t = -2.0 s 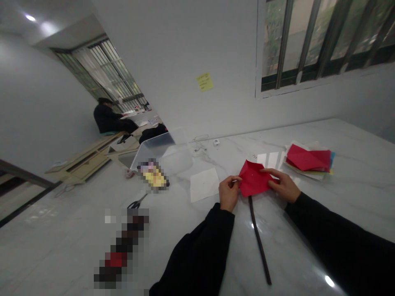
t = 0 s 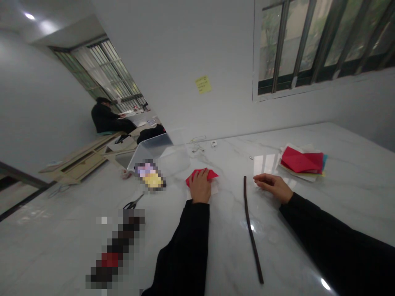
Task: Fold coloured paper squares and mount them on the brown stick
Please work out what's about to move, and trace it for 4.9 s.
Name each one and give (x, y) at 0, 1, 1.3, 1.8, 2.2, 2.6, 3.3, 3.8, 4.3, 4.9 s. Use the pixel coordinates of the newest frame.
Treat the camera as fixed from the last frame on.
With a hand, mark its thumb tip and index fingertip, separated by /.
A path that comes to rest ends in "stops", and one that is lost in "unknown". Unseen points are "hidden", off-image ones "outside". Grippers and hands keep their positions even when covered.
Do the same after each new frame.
red paper square: (202, 175) (198, 182) stops
red paper square: (302, 161) (302, 161) (302, 154) (299, 156) (297, 147) (238, 163) (237, 173) (238, 171) (238, 174) (246, 177)
left hand: (209, 180)/(210, 169) (234, 182)/(235, 175) (247, 185)/(252, 183) (241, 184)/(245, 182) (242, 183)/(246, 182) (236, 176)/(241, 172) (240, 181)/(237, 177) (219, 170)/(231, 171) (236, 178)/(234, 172) (241, 180)/(239, 175)
right hand: (257, 183)/(254, 179) (284, 165)/(286, 158) (289, 164)/(294, 164) (287, 167)/(294, 169) (314, 146)/(314, 144) (257, 177)/(251, 176) (250, 174)/(255, 174) (254, 172)/(259, 176) (258, 169)/(255, 174) (249, 180)/(245, 180)

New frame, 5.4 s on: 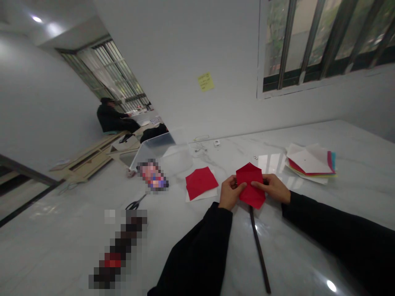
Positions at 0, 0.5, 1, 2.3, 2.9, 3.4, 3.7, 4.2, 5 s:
red paper square: (250, 184) (250, 185) (252, 186) (250, 176) (246, 173) (245, 170) (246, 171) (249, 177) (249, 180)
left hand: (247, 183)/(244, 178) (248, 183)/(244, 179) (249, 184)/(246, 181) (249, 185)/(238, 168) (245, 180)/(236, 171) (246, 181)/(244, 180) (244, 180)/(243, 177) (245, 181)/(245, 177) (245, 179)/(247, 178)
right hand: (252, 184)/(251, 186) (252, 184)/(251, 186) (252, 185)/(256, 191) (253, 181)/(254, 188) (249, 193)/(255, 198) (256, 176)/(255, 186) (257, 174)/(258, 185) (262, 170)/(256, 180) (253, 180)/(248, 180)

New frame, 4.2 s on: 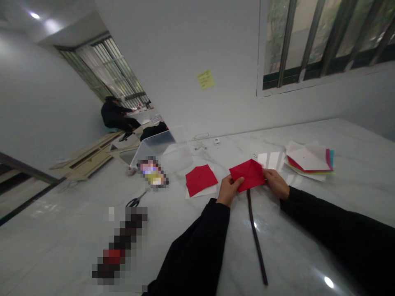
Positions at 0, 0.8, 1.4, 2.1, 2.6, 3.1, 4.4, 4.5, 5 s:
red paper square: (248, 174) (248, 177) (248, 178) (249, 179) (250, 178) (242, 175) (249, 185) (249, 184) (254, 196)
left hand: (244, 178)/(244, 174) (243, 176)/(246, 175) (245, 177)/(246, 177) (245, 178)/(246, 178) (248, 180)/(248, 178) (243, 176)/(243, 175) (249, 185)/(248, 184) (249, 185)/(248, 183) (253, 195)/(253, 196)
right hand: (260, 167)/(254, 177) (251, 177)/(247, 178) (251, 179)/(248, 180) (251, 179)/(249, 184) (251, 179)/(249, 181) (250, 181)/(252, 189) (256, 172)/(254, 183) (256, 172)/(254, 183) (250, 180)/(248, 181)

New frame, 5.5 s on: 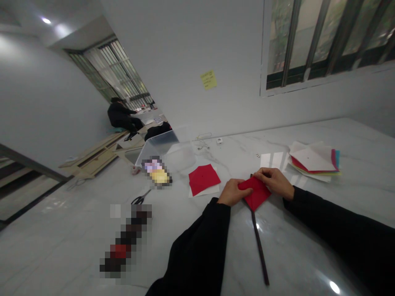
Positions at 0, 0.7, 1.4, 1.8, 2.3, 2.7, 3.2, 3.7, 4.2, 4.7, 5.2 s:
red paper square: (254, 192) (252, 184) (252, 182) (252, 182) (252, 176) (250, 176) (250, 175) (251, 177) (238, 172) (235, 170) (244, 176)
left hand: (252, 190)/(249, 193) (252, 183)/(248, 177) (253, 183)/(248, 174) (255, 188)/(249, 175) (247, 178)/(242, 171) (250, 178)/(249, 174) (249, 177)/(248, 173) (250, 178)/(249, 175) (238, 172)/(236, 170) (234, 170)/(232, 169) (243, 175)/(241, 173)
right hand: (254, 174)/(255, 180) (254, 182)/(249, 179) (253, 181)/(249, 178) (253, 180)/(250, 178) (254, 176)/(251, 175) (252, 178)/(249, 177) (252, 177)/(249, 177) (253, 178)/(250, 177) (267, 163)/(267, 163) (266, 167)/(265, 162) (260, 157)/(261, 157)

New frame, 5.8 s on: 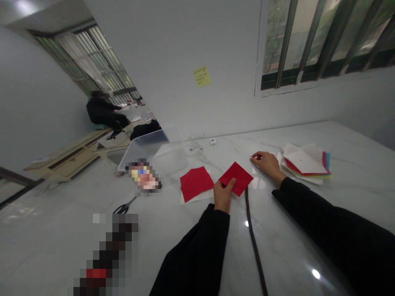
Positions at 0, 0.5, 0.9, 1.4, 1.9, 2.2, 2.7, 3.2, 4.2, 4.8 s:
red paper square: (236, 178) (236, 179) (238, 180) (239, 179) (245, 182) (247, 184) (251, 188) (249, 186) (252, 188) (255, 190)
left hand: (235, 178)/(233, 176) (235, 179)/(233, 176) (237, 179)/(234, 177) (239, 179)/(236, 176) (245, 182)/(242, 179) (250, 185)/(248, 182) (252, 188)/(251, 185) (251, 186)/(249, 185) (256, 190)/(253, 188) (255, 189)/(253, 189)
right hand: (253, 158)/(253, 158) (257, 161)/(258, 162) (266, 175)/(266, 177) (265, 190)/(266, 189) (260, 192)/(259, 191) (260, 189)/(260, 189) (259, 190)/(257, 190) (258, 189)/(256, 190) (257, 191)/(257, 192) (258, 191)/(257, 178)

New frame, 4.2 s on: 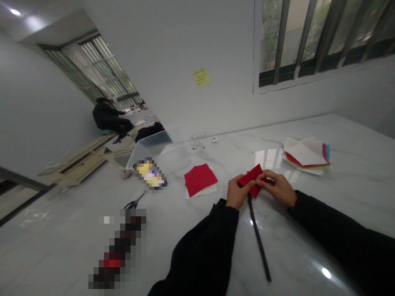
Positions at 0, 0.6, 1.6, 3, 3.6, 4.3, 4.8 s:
red paper square: (252, 180) (255, 182) (255, 182) (265, 179) stops
brown stick: (256, 230) (256, 230) (256, 230) (238, 205) (240, 206) (239, 212) (238, 216)
left hand: (256, 181)/(254, 180) (256, 180)/(254, 181) (256, 182)/(253, 180) (254, 180)/(254, 175) (259, 188)/(259, 180) (258, 189)/(259, 183) (259, 192)/(260, 183)
right hand: (258, 182)/(258, 183) (258, 182)/(257, 171) (258, 183)/(255, 177) (269, 179)/(267, 176) (269, 179)/(268, 177) (269, 182)/(266, 176) (267, 182)/(263, 180)

